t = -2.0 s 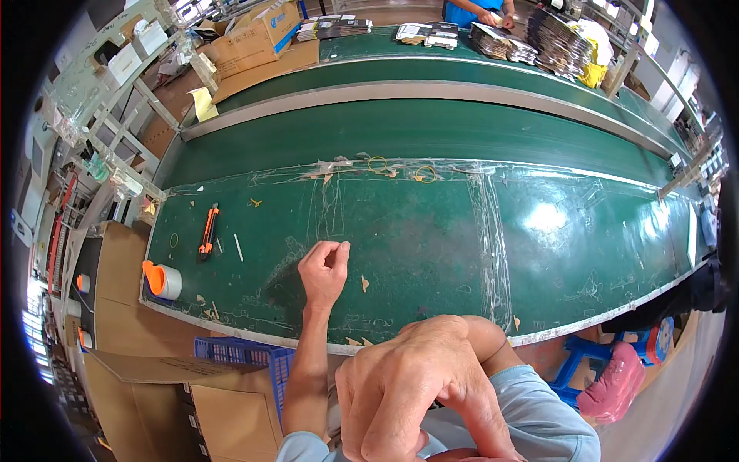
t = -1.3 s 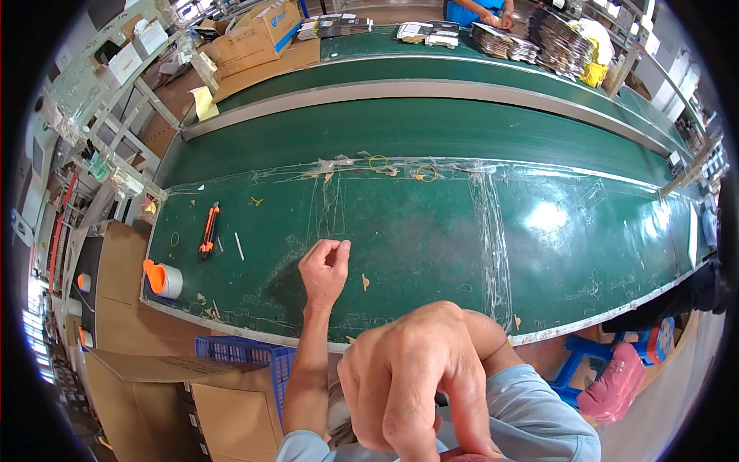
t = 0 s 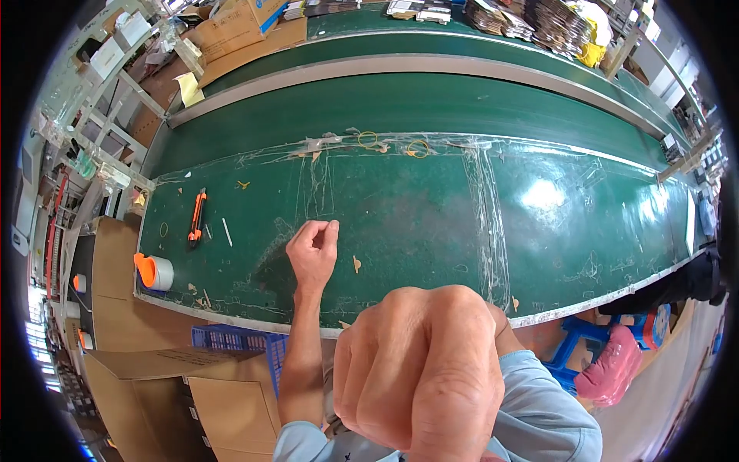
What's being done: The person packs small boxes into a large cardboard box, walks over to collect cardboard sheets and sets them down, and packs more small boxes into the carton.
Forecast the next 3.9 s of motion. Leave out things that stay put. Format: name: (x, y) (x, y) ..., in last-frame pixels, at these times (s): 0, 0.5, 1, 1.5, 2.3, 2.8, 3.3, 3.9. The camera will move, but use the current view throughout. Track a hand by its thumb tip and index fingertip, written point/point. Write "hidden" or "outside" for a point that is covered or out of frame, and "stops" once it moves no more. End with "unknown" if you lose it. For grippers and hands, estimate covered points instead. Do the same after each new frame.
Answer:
right hand: outside outside (425, 451)/(398, 448) (435, 451)/(399, 455) outside outside/(416, 460) outside/(402, 459) outside

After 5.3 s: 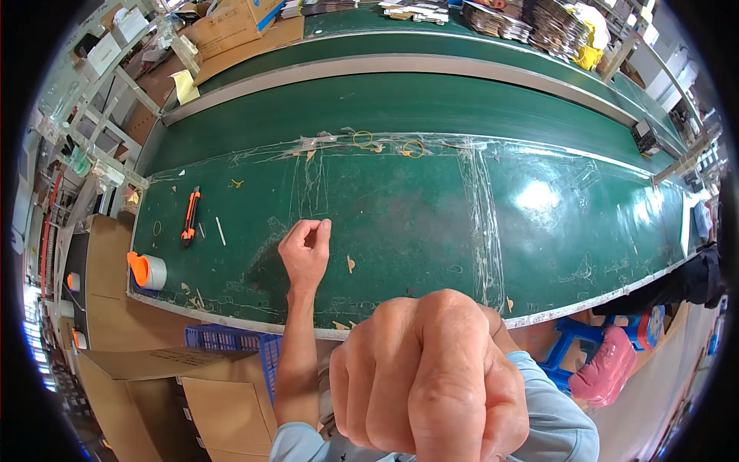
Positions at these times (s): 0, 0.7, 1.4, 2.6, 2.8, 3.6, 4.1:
right hand: outside (457, 451)/(438, 449) (459, 451)/(439, 443) outside outside outside (337, 459)/(296, 434)

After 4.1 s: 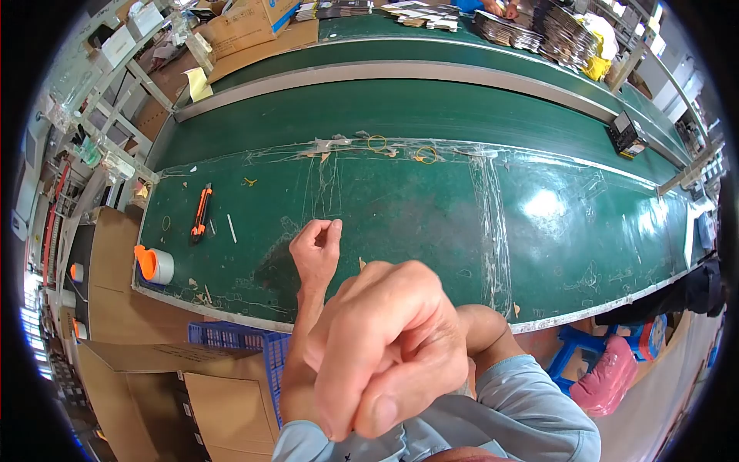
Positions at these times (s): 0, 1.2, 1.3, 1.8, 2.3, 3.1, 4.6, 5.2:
right hand: (376, 442)/(329, 421) outside/(441, 430) (434, 458)/(440, 424) (435, 456)/(440, 420) (431, 455)/(441, 416) (431, 460)/(441, 417) outside/(428, 418) outside/(421, 418)

